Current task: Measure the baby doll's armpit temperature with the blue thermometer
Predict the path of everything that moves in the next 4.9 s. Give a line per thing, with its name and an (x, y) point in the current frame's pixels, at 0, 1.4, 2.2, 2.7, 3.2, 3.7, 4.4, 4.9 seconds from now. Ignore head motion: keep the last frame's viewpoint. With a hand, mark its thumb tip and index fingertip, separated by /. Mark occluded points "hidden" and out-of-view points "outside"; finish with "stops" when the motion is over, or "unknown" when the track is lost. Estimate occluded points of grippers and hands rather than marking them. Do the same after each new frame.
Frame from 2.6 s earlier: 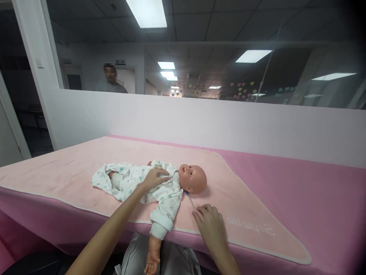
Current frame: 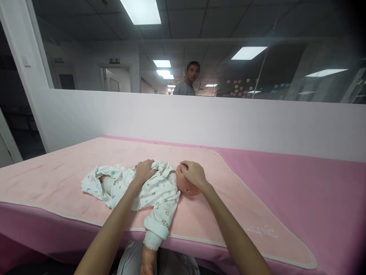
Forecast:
left hand: (154, 169)/(154, 166) (153, 169)/(153, 164) (153, 169)/(153, 164) (153, 169)/(153, 164) (153, 169)/(153, 162) (154, 166)/(150, 155) (157, 165)/(158, 165) (157, 165)/(159, 167)
right hand: (182, 166)/(180, 169) (194, 162)/(189, 163) (193, 163)/(189, 162) (193, 164)/(189, 165) (193, 163)/(189, 165) (193, 163)/(189, 166) (186, 165)/(183, 166) (162, 168)/(164, 173)

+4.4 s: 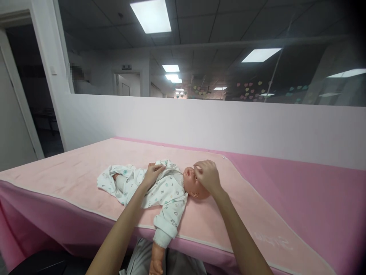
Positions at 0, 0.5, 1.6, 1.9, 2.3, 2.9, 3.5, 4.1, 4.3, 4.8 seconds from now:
blue-tipped thermometer: (195, 167) hidden (173, 166) (187, 182) (200, 207) (197, 204) stops
right hand: (195, 167)/(192, 169) (171, 169)/(173, 174) (191, 162)/(185, 170) (201, 181)/(200, 191) (211, 209)/(210, 216) (205, 207)/(208, 218) (170, 173)/(166, 171) (171, 177)/(165, 170) (171, 178)/(165, 172) (168, 182)/(163, 183)

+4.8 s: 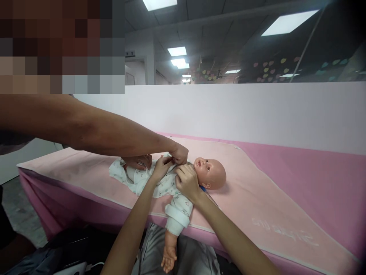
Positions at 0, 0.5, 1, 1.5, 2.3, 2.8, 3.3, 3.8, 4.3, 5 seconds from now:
left hand: (175, 160)/(177, 160) (171, 161)/(173, 161) (174, 165)/(174, 170) stops
right hand: (179, 174)/(174, 175) (218, 193)/(216, 197) (216, 200)/(217, 203) (218, 201)/(218, 206) (218, 201)/(218, 206) (218, 201)/(218, 206) (219, 201)/(219, 207) (222, 202)/(221, 209) (219, 201)/(220, 208) (219, 202)/(221, 209)

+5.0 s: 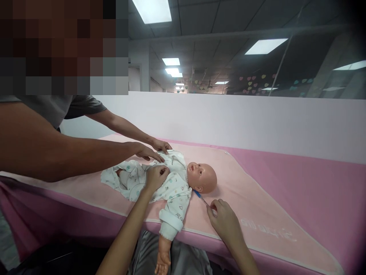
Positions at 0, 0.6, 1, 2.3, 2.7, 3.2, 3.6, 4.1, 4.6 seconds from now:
left hand: (167, 169)/(168, 173) (167, 169)/(169, 172) (168, 169)/(169, 172) (167, 168)/(169, 171) (167, 168)/(167, 170) (164, 166)/(166, 166) (161, 166)/(164, 166) (158, 180)/(160, 180) (170, 199)/(164, 207)

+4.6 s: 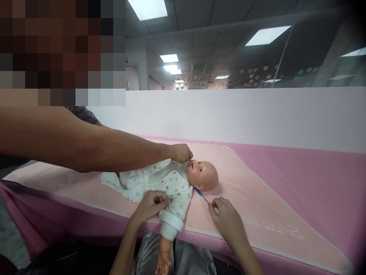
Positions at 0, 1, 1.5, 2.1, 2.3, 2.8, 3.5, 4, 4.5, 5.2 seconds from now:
left hand: (170, 199)/(164, 207) (171, 202)/(167, 208) (171, 202)/(167, 207) (171, 202)/(168, 207) (171, 202)/(167, 207) (171, 202)/(167, 207) (171, 201)/(168, 207) (170, 192)/(167, 200) (175, 166)/(174, 171) (180, 160)/(179, 163)

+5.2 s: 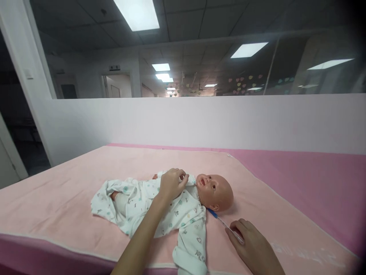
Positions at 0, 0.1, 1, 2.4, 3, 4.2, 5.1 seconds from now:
blue-tipped thermometer: (222, 222) (221, 218) hidden (251, 240) stops
left hand: (187, 176)/(186, 180) (192, 180)/(189, 181) (189, 183)/(188, 181) (184, 188)/(185, 186) (186, 192)/(187, 188) (183, 191)/(185, 189) (176, 179)/(177, 182)
right hand: (228, 225)/(231, 232) (229, 225)/(231, 232) (206, 206)/(203, 208) (188, 193)/(182, 190) (188, 192)/(182, 188) (186, 194)/(184, 194) (190, 192)/(186, 193)

